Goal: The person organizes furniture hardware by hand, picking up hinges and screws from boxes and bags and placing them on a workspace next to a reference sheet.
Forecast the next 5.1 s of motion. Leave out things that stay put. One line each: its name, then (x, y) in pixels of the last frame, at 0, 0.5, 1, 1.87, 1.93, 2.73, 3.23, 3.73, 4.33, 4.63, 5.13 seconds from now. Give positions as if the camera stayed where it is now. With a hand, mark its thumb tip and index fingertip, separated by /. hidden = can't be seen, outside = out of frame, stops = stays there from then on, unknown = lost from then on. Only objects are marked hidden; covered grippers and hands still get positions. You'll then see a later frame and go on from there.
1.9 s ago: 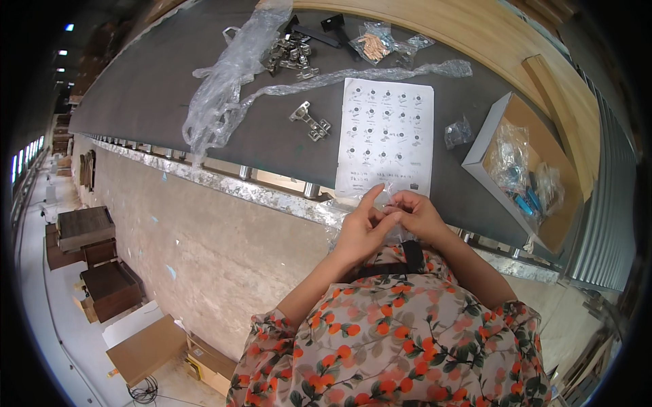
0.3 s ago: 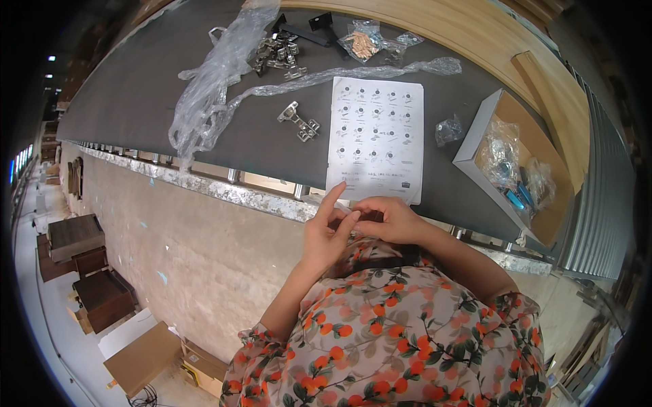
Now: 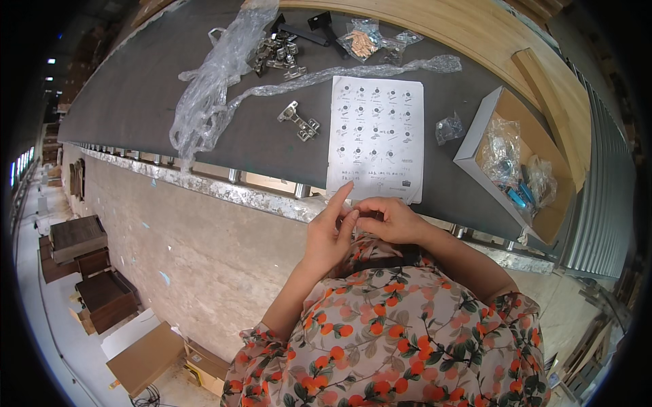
small clear plastic bag: (351, 216) (348, 214) (340, 207) (342, 205) (343, 206) (340, 204) (354, 204) (360, 199) (360, 208) (347, 208) (293, 197)
left hand: (355, 214)/(350, 185) (354, 216)/(352, 183) (348, 217)/(354, 180) (340, 212)/(329, 177) (336, 213)/(325, 179) (344, 216)/(333, 179) (357, 222)/(355, 184) (369, 239)/(352, 190) (366, 232)/(354, 181) (349, 226)/(337, 181) (298, 209)/(281, 170)
right hand: (360, 222)/(355, 216) (361, 220)/(353, 214) (359, 215)/(354, 215) (360, 206)/(358, 199) (361, 205)/(359, 197) (347, 217)/(344, 207) (361, 207)/(358, 190) (364, 200)/(358, 189) (344, 202)/(342, 200) (337, 204)/(344, 198) (299, 197)/(305, 189)

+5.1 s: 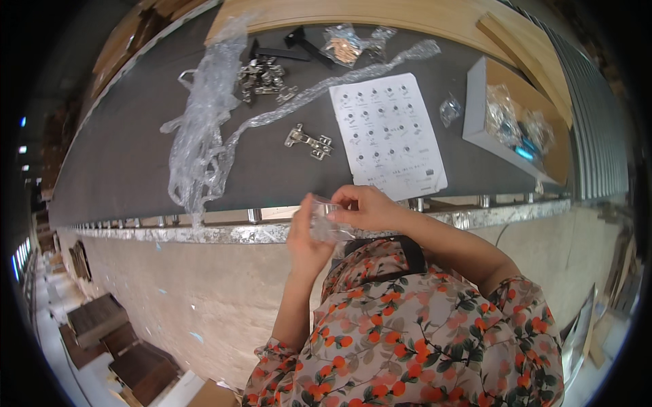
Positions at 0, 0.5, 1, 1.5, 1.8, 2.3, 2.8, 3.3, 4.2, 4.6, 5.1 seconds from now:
small clear plastic bag: (327, 220) (268, 204) (295, 230) (310, 238) (301, 243) (294, 231) (299, 231) (307, 231) (293, 233) (281, 228) (287, 235)
metal cabinet hinge: (277, 91) (277, 91) (277, 91) (277, 91) (277, 91) (277, 91) (277, 91) (277, 91) (283, 84) (296, 86) (334, 86)
left hand: (334, 230)/(308, 196) (288, 209)/(247, 185) (314, 231)/(269, 211) (328, 240)/(282, 220) (317, 244)/(274, 225) (312, 234)/(269, 211) (317, 234)/(274, 210) (324, 234)/(281, 212) (308, 236)/(269, 221) (298, 230)/(259, 213) (306, 236)/(264, 219)
right hand: (334, 218)/(336, 208) (397, 175)/(399, 162) (404, 172)/(407, 165) (383, 194)/(387, 191) (373, 211)/(376, 207) (391, 194)/(392, 190) (420, 164)/(425, 161) (368, 191)/(369, 185) (281, 81)/(289, 73) (288, 81)/(292, 78) (327, 81)/(326, 77)

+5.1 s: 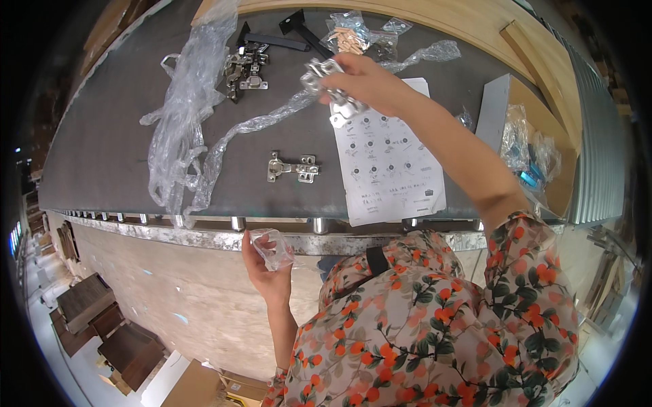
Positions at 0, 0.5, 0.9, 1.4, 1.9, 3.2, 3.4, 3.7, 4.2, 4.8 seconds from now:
small clear plastic bag: (272, 249) (292, 247) (296, 251) (299, 246) (293, 252) (292, 235) (303, 223) (303, 226) (317, 215) (319, 218)
metal cabinet hinge: (332, 92) (422, 184) (391, 212) (381, 212) (325, 155) (308, 146) stops
larger clear plastic bag: hidden hidden hidden hidden hidden hidden hidden (524, 185) (522, 181) (549, 151)
left hand: (291, 250)/(248, 231) (310, 251)/(268, 226) (315, 253)/(272, 229) (314, 250)/(273, 225) (311, 254)/(268, 232) (311, 242)/(271, 211) (322, 232)/(283, 195) (321, 236)/(283, 199) (335, 227)/(298, 187) (336, 228)/(301, 189)
right hand: (324, 83)/(323, 77) (412, 198)/(414, 177) (392, 226)/(388, 205) (383, 225)/(378, 206) (336, 164)/(328, 149) (485, 150)/(483, 143) (544, 149)/(542, 146) (557, 167)/(557, 164) (531, 194)/(531, 192) (576, 154)/(568, 148)

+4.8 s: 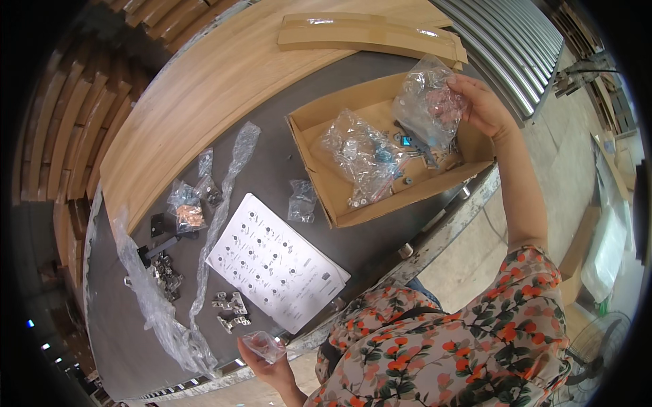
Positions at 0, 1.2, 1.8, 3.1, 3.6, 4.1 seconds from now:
small clear plastic bag: (264, 347) (264, 350) (273, 360) (267, 365) (257, 361) (256, 361)
larger clear plastic bag: (427, 104) (385, 132) (292, 148) (251, 184) stops
left hand: (281, 345)/(240, 338) (279, 346)/(239, 343) (286, 355)/(249, 356) (276, 360)/(249, 365) (266, 358)/(241, 359) (266, 356)/(238, 361)
right hand: (452, 80)/(439, 83) (398, 122)/(395, 109) (298, 140)/(290, 138) (239, 294)/(229, 292) (174, 272)/(168, 259) (197, 290)/(183, 285)

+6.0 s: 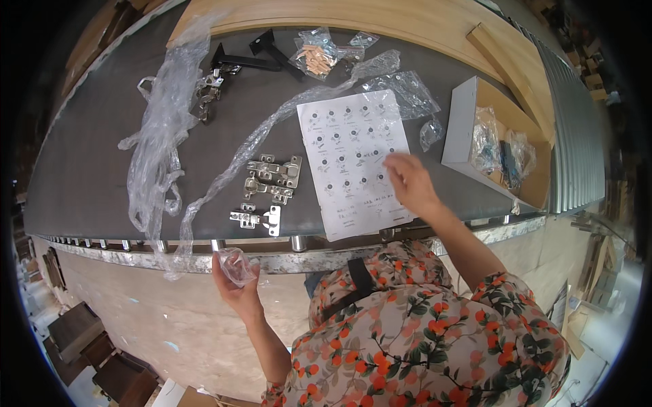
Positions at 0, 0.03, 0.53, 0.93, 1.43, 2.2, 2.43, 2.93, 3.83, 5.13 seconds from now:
small clear plastic bag: (236, 268) (239, 267) (246, 276) (254, 266) (258, 269) (261, 270) (261, 270) (262, 271) (266, 269) (260, 270)
left hand: (258, 268)/(218, 253) (259, 268)/(219, 252) (268, 277)/(225, 261) (277, 269)/(232, 250) (282, 271)/(236, 250) (285, 272)/(238, 251) (284, 273)/(239, 253) (286, 274)/(240, 254) (288, 271)/(241, 253) (280, 272)/(234, 253)
right hand: (393, 165)/(387, 159) (399, 156)/(392, 150) (407, 120)/(398, 110) (403, 174)/(398, 166) (406, 175)/(404, 169) (410, 165)/(409, 154) (408, 170)/(403, 163) (408, 169)/(403, 162) (410, 169)/(403, 157) (406, 149)/(403, 142)

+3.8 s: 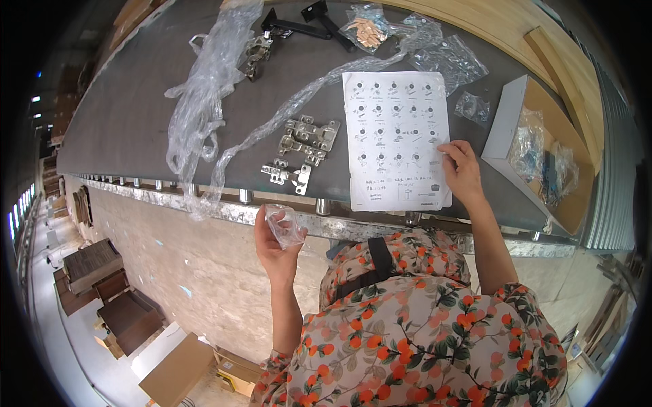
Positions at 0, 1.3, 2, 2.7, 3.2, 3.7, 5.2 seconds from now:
small clear plastic bag: (285, 226) (279, 225) (266, 227) (269, 216) (267, 227) (269, 234) (261, 222)
metal cabinet hinge: hidden (263, 42) (263, 42) (298, 69) (331, 66) (322, 98) (317, 93)
metal cabinet hinge: hidden hidden (245, 75) (245, 75) (245, 75) (245, 75) (305, 57)
left hand: (306, 232)/(264, 206) (298, 231)/(258, 205) (281, 232)/(245, 216) (285, 221)/(250, 202) (284, 231)/(246, 213) (287, 239)/(248, 222) (277, 227)/(240, 209)
right hand: (448, 158)/(443, 144) (447, 136)/(445, 128) (283, 60)/(274, 39) (312, 74)/(307, 69) (361, 55)/(352, 61) (347, 110)/(336, 108) (313, 69)/(313, 58)

